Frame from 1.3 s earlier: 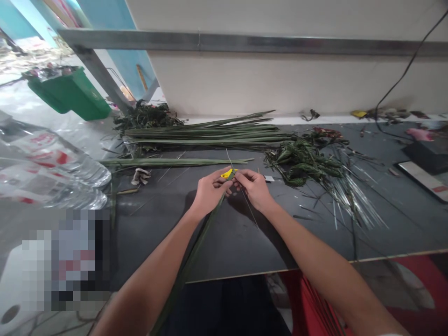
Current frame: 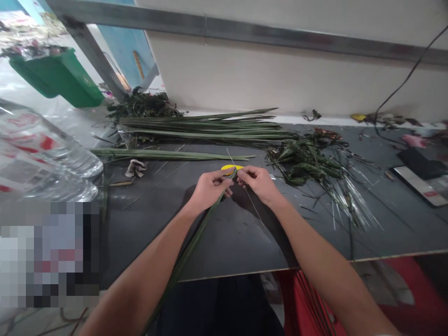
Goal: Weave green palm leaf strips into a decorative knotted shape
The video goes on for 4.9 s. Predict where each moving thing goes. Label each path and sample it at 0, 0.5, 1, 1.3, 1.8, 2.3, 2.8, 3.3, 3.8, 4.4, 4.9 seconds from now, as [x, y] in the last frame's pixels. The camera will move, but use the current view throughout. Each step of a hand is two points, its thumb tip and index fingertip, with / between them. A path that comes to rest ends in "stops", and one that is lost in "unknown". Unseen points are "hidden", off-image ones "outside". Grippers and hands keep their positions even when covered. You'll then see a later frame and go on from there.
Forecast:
green palm leaf split into strips with a thin rib: [206, 218] [208, 224] [203, 238] [204, 236] [204, 232] [205, 229] [205, 231] [205, 227] [205, 230] [212, 212] [213, 211]
left hand: [232, 181]/[235, 170] [238, 189]/[237, 192] [240, 188]/[231, 188] [238, 189]/[227, 186] [235, 189]/[231, 176] [234, 188]/[234, 173] [237, 186]/[234, 172] [227, 185]/[229, 175] [226, 182]/[232, 173] [229, 184]/[226, 182] [230, 184]/[225, 186]

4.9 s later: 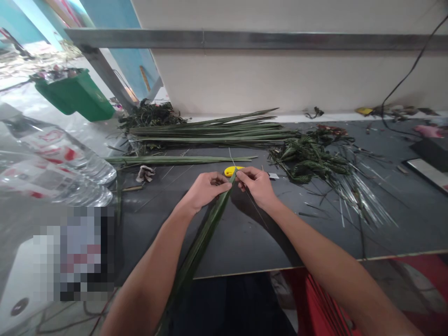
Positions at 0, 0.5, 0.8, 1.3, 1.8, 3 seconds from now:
green palm leaf split into strips with a thin rib: [218, 211] [220, 212] [220, 210] [222, 208] [224, 211] [229, 212]
left hand: [234, 184]/[229, 187] [236, 179]/[235, 184] [234, 177]/[234, 182] [234, 176]/[235, 179] [232, 179]/[232, 182] [228, 179]/[231, 181]
right hand: [236, 172]/[237, 175] [235, 175]/[233, 178] [235, 175]/[231, 177] [238, 175]/[233, 178] [238, 177]/[233, 181] [232, 182]/[230, 184]

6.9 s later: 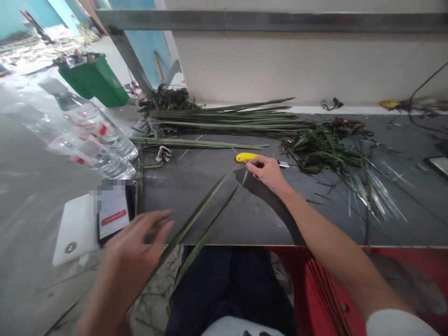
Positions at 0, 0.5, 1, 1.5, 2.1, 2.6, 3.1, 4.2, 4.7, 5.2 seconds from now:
green palm leaf split into strips with a thin rib: [231, 196] [235, 191] [248, 185] [243, 184] [241, 183] [241, 185] [241, 186] [247, 186] [251, 187] [252, 187]
right hand: [245, 165]/[249, 169] [246, 163]/[250, 167] [252, 161]/[255, 165] [249, 160]/[251, 164] [249, 156]/[252, 161] [247, 158]/[250, 163] [253, 154]/[256, 160] stops

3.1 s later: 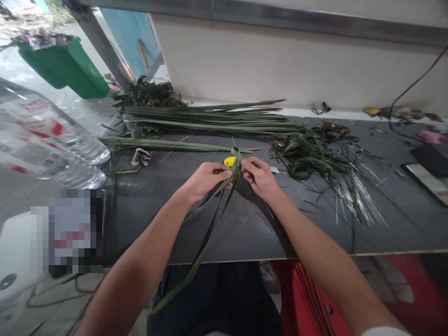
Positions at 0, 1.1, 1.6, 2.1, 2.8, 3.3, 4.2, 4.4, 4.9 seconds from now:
green palm leaf split into strips with a thin rib: [228, 196] [235, 196] [239, 197] [240, 197] [240, 196] [242, 197] [232, 204] stops
left hand: [237, 174]/[234, 176] [240, 177]/[237, 159] [243, 187]/[241, 160] [244, 190]/[243, 163] [232, 170]/[232, 171] [230, 169]/[233, 171] [226, 180]/[225, 186] stops
right hand: [241, 162]/[245, 167] [240, 164]/[244, 168] [243, 161]/[247, 166] [242, 161]/[246, 167] [244, 161]/[245, 166] [240, 169]/[244, 170] [227, 180]/[236, 181] stops

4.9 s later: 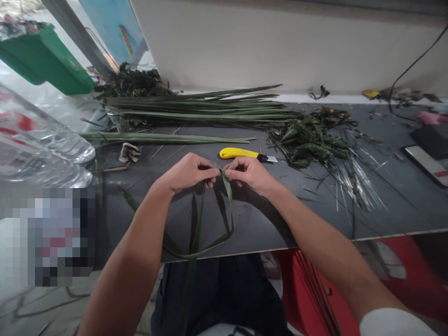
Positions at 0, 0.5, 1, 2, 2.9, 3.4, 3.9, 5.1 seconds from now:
green palm leaf split into strips with a thin rib: [230, 198] [233, 196] [236, 193] [231, 187] [231, 187] [228, 189] [226, 188] [229, 184]
left hand: [222, 174]/[221, 179] [223, 173]/[220, 177] [209, 187]/[209, 179] [226, 150]/[214, 153] [213, 144]/[210, 135] [222, 149]/[215, 145] [220, 150]/[213, 143] [230, 169]/[217, 136]
right hand: [223, 174]/[231, 175] [225, 171]/[233, 166] [235, 160]/[247, 158] [232, 157]/[248, 159] [233, 158]/[248, 161] [230, 158]/[247, 161] [229, 158]/[246, 163] [235, 153]/[249, 159]

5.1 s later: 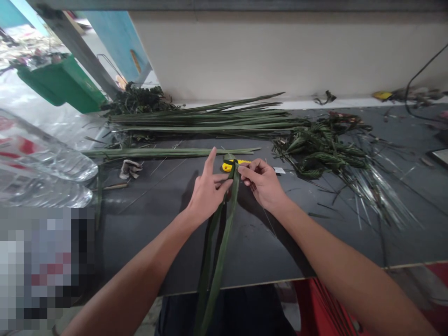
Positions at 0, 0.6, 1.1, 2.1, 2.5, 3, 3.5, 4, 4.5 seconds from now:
green palm leaf split into strips with a thin rib: [233, 201] [234, 201] [238, 204] [234, 208] [220, 215] [234, 159] [233, 164] [195, 207] [193, 215]
left hand: [234, 184]/[219, 150] [233, 182]/[233, 160] [236, 190]/[239, 164] [229, 180]/[235, 164] [236, 179]/[232, 178] [221, 172]/[223, 179] [218, 181]/[217, 188] [224, 164]/[222, 152] [224, 174]/[230, 162]
right hand: [238, 168]/[254, 173] [239, 169]/[255, 174] [241, 170]/[260, 174] [234, 171]/[236, 166] [240, 156]/[242, 153] [244, 148]/[247, 147] [247, 145]/[250, 146] [224, 156]/[228, 157] [223, 169]/[229, 169]

